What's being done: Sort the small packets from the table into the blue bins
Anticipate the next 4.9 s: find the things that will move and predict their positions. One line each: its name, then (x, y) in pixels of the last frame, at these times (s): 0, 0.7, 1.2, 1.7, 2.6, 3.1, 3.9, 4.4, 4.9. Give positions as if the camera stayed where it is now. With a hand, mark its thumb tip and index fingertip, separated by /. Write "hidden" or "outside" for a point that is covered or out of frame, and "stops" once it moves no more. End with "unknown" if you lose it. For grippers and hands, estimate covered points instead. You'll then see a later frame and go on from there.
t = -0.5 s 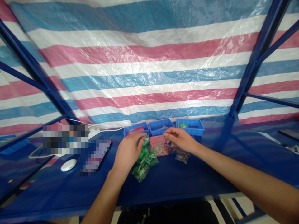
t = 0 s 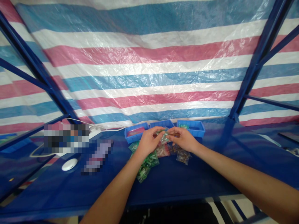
small packet of green parts: (164, 137) (163, 133) (159, 130) (164, 134) (169, 129) (164, 132) (165, 134) (164, 135) (163, 136)
left hand: (165, 133)/(167, 129) (164, 137)/(161, 128) (159, 131)/(162, 130) (165, 137)/(164, 134) (167, 139)/(168, 130) (164, 136)/(165, 130) (160, 133)/(165, 130) (164, 137)/(162, 128) (163, 136)/(160, 128)
right hand: (167, 137)/(167, 135) (168, 135)/(168, 133) (166, 139)/(164, 136) (167, 137)/(167, 134) (169, 133)/(170, 130) (168, 135)/(168, 125) (170, 138)/(164, 134) (167, 136)/(166, 131) (167, 138)/(168, 135)

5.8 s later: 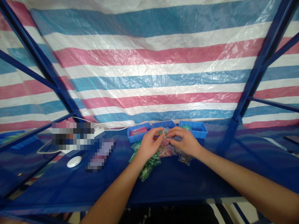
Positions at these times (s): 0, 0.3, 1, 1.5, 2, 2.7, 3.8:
small packet of green parts: (164, 136) (166, 136) (166, 136) (163, 131) (165, 133) (169, 128) (186, 126)
left hand: (165, 136)/(165, 130) (164, 136)/(165, 132) (167, 137)/(161, 132) (168, 138)/(165, 127) (166, 136)/(163, 128) (162, 140)/(164, 138) (162, 142)/(164, 141)
right hand: (169, 140)/(166, 138) (170, 135)/(169, 128) (169, 138)/(170, 134) (168, 140)/(168, 136) (169, 136)/(170, 134) (175, 128)/(172, 127) (188, 124)/(186, 124)

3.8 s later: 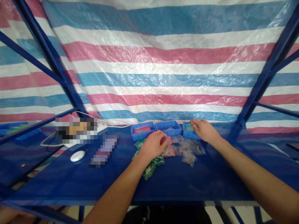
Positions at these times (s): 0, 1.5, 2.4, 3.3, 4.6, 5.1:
clear packet of small dark parts: (184, 142) (176, 134) (172, 137) (174, 138) (172, 141) (174, 137)
left hand: (167, 141)/(169, 140) (171, 140)/(172, 134) (171, 139)/(172, 130) (173, 139)/(175, 131) (173, 138)/(174, 136) (172, 137)/(174, 132)
right hand: (193, 124)/(190, 124) (181, 133)/(176, 129) (175, 140)/(174, 132) (177, 136)/(176, 135) (174, 141)/(173, 136) (177, 134)/(176, 133)

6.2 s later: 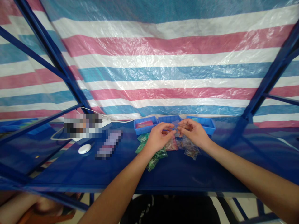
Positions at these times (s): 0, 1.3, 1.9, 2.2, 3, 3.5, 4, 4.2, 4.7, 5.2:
clear packet of small dark parts: (177, 129) (176, 127) (172, 129) (173, 130) (171, 125) (173, 124) (173, 124) (173, 124) (173, 124) hidden
clear packet of small brown parts: hidden hidden hidden hidden hidden (181, 142) (181, 142) (181, 142) (179, 138) (176, 131)
left hand: (176, 132)/(175, 127) (174, 130)/(172, 121) (172, 128)/(173, 129) (173, 128)/(175, 128) (169, 125)/(165, 117) (169, 132)/(171, 124) (170, 134)/(172, 128) (170, 134)/(172, 129) (169, 134)/(172, 128) (174, 134)/(175, 128)
right hand: (178, 129)/(179, 125) (179, 127)/(179, 127) (177, 132)/(173, 129) (177, 131)/(172, 129) (177, 130)/(173, 126) (184, 125)/(181, 116) (182, 128)/(179, 124) (179, 136)/(179, 138) (179, 135)/(174, 136) (179, 129)/(176, 130)

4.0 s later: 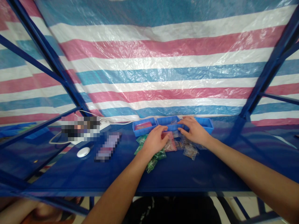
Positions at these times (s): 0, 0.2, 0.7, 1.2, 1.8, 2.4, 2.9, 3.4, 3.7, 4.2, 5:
clear packet of small brown parts: (180, 142) (180, 142) (178, 139) (174, 132) (174, 133) (172, 134) (176, 137) (176, 138) (176, 138) (174, 133) (173, 129)
left hand: (168, 135)/(170, 129) (168, 135)/(170, 130) (168, 135)/(170, 129) (172, 135)/(173, 129) (173, 134)/(173, 127) (172, 137)/(171, 130) (175, 142)/(176, 133) (176, 141)/(178, 135) (176, 140)/(178, 134) (173, 136)/(173, 130) (169, 130)/(170, 126)
right hand: (180, 129)/(177, 124) (177, 136)/(177, 138) (177, 135)/(172, 137) (177, 130)/(174, 131) (175, 134)/(174, 130) (174, 136)/(173, 133) (176, 140)/(177, 137) (177, 139)/(178, 138) (176, 139)/(177, 138) (175, 133)/(174, 130) (177, 130)/(176, 128)

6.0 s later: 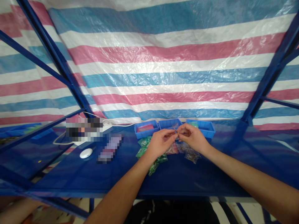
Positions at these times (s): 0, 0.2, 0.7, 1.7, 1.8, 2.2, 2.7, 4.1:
clear packet of small brown parts: (176, 132) (174, 133) (173, 131) (176, 132) (176, 132) (173, 131) (171, 128) (172, 127)
left hand: (177, 137)/(177, 132) (175, 136)/(176, 131) (175, 137)/(174, 129) (171, 136)/(176, 133) (172, 136)/(176, 133) (175, 134)/(175, 132) (169, 130)/(171, 128) (166, 131)/(167, 126)
right hand: (177, 135)/(179, 132) (176, 138)/(174, 135) (177, 137)/(176, 132) (181, 131)/(177, 130) (181, 131)/(177, 130) (179, 133)/(175, 132) (178, 134)/(173, 133) (175, 143)/(170, 136)

